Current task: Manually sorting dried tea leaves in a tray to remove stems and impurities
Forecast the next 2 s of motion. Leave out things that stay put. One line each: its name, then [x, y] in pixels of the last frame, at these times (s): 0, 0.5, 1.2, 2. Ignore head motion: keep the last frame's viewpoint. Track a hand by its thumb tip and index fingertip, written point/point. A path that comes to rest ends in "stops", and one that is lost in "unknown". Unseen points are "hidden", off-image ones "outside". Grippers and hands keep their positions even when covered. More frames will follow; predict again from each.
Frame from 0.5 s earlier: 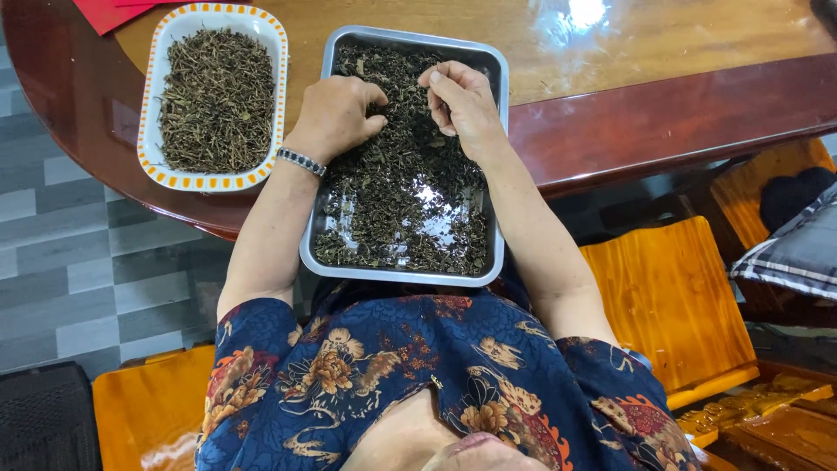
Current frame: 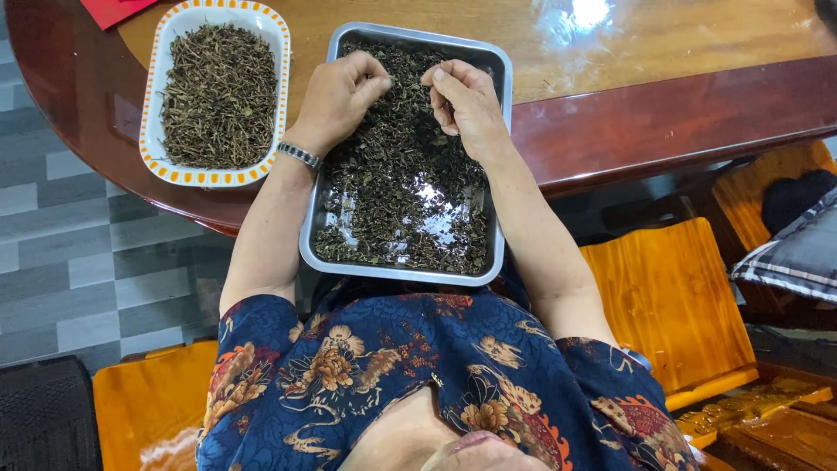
left hand: [389, 80]/[385, 86] [383, 76]/[377, 65] [396, 119]/[391, 112] [393, 119]/[386, 111]

